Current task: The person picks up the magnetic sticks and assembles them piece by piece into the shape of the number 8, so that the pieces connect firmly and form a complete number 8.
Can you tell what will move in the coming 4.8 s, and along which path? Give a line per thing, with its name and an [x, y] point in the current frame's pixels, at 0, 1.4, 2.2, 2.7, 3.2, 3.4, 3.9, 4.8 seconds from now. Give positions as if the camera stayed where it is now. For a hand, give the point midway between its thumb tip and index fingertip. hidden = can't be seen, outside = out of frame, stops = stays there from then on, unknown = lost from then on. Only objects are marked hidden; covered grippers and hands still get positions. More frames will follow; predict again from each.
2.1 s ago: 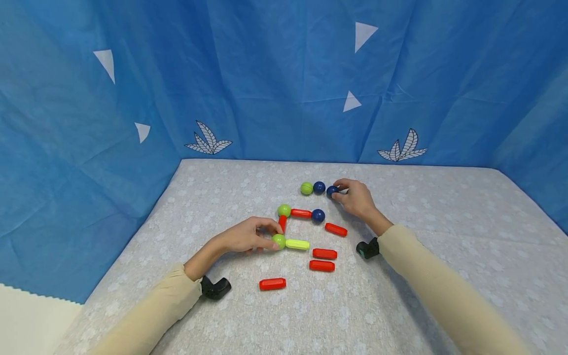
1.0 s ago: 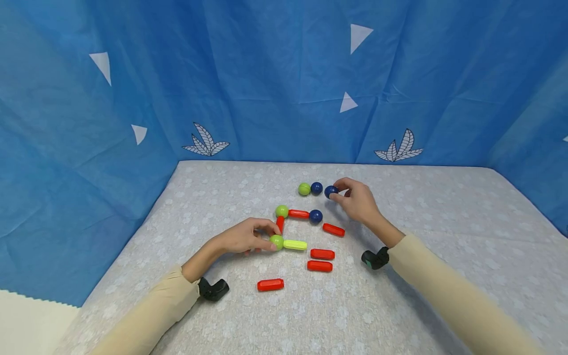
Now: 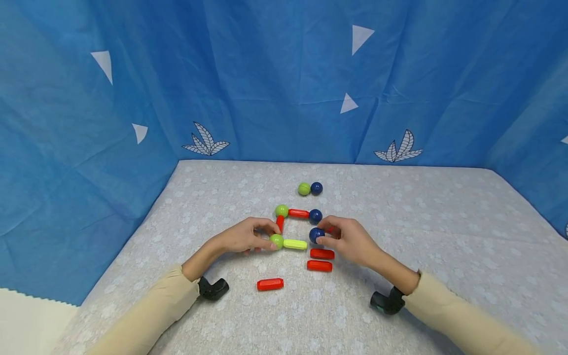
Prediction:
dark blue magnetic ball: [317, 236] [314, 246] stops
red magnetic stick: [333, 229] [333, 229] [334, 230] [333, 231] [333, 234] [333, 235] [334, 233] [321, 230]
right hand: [316, 238] [316, 251] [326, 237] [331, 236] [327, 235] [328, 235] [327, 237] [317, 234]

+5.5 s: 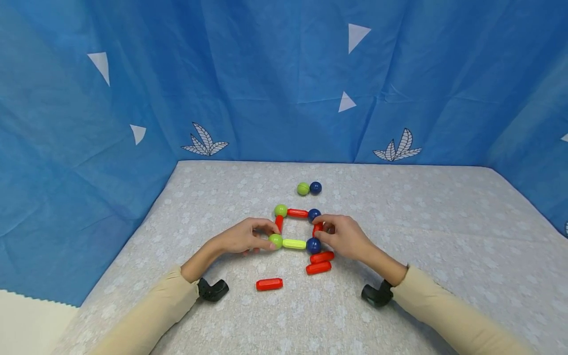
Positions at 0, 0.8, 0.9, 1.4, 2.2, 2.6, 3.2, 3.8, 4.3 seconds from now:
left hand: [277, 243] [277, 244] [277, 244] [277, 243] [276, 244] [277, 244] [277, 243] [267, 249] [276, 276]
right hand: [314, 233] [311, 233] [311, 234] [309, 235] [309, 233] [308, 244] stops

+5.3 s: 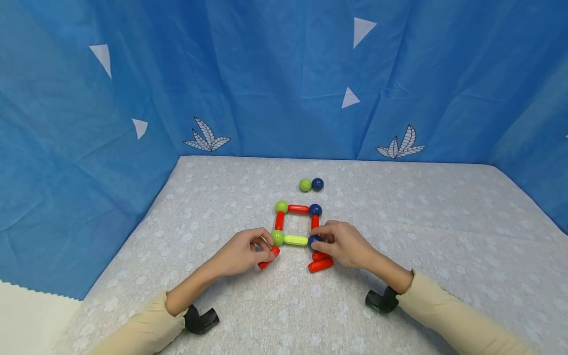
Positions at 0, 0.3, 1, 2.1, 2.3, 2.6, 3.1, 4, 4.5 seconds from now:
left hand: [273, 255] [269, 248] [276, 254] [274, 243] [278, 221] [290, 195] [306, 180] [309, 188] [312, 184]

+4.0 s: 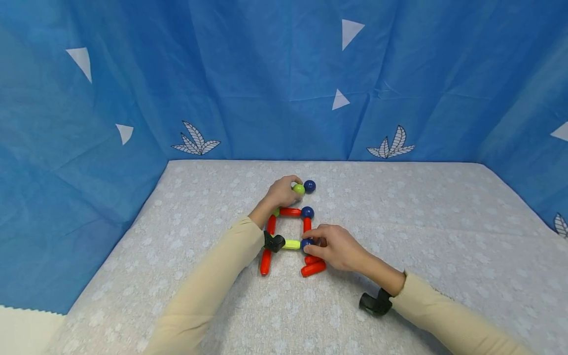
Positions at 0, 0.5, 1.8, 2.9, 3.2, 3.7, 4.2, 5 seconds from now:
lime green magnetic ball: [298, 190] [300, 187] [262, 220] [259, 275] [264, 286] stops
left hand: [301, 190] [303, 186] [264, 221] [260, 279] [265, 290] stops

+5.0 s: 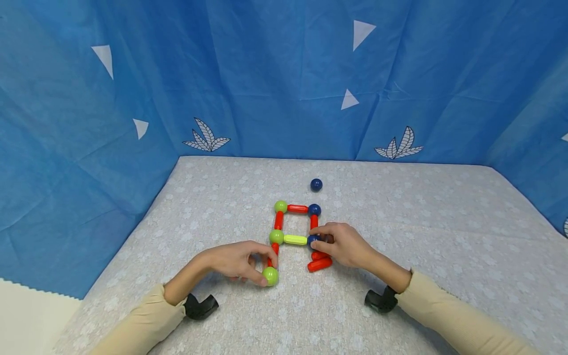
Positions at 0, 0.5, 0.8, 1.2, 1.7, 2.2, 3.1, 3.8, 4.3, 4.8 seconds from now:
red magnetic stick: [319, 264] [319, 264] [319, 264] [319, 264] [319, 265] [318, 266] [290, 279] stops
right hand: [310, 243] [310, 242] [312, 242] [319, 257] [322, 271] [322, 272] [294, 285] [294, 284] [295, 285] [303, 251]

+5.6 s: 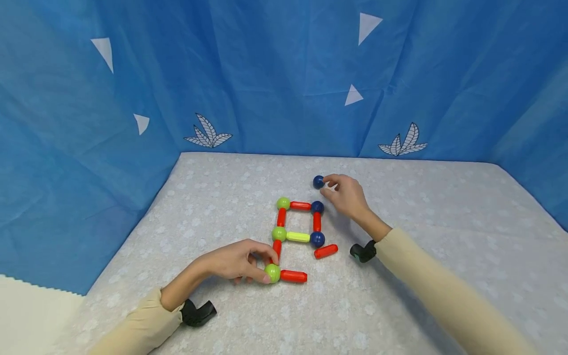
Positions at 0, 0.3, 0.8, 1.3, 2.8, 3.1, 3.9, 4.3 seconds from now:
dark blue magnetic ball: [319, 181] [318, 181] [319, 182] [318, 182] [317, 242] [318, 263] [316, 280] [316, 280]
right hand: [321, 187] [319, 179] [319, 180] [318, 181] [316, 247] [317, 267] [314, 285] [319, 269]

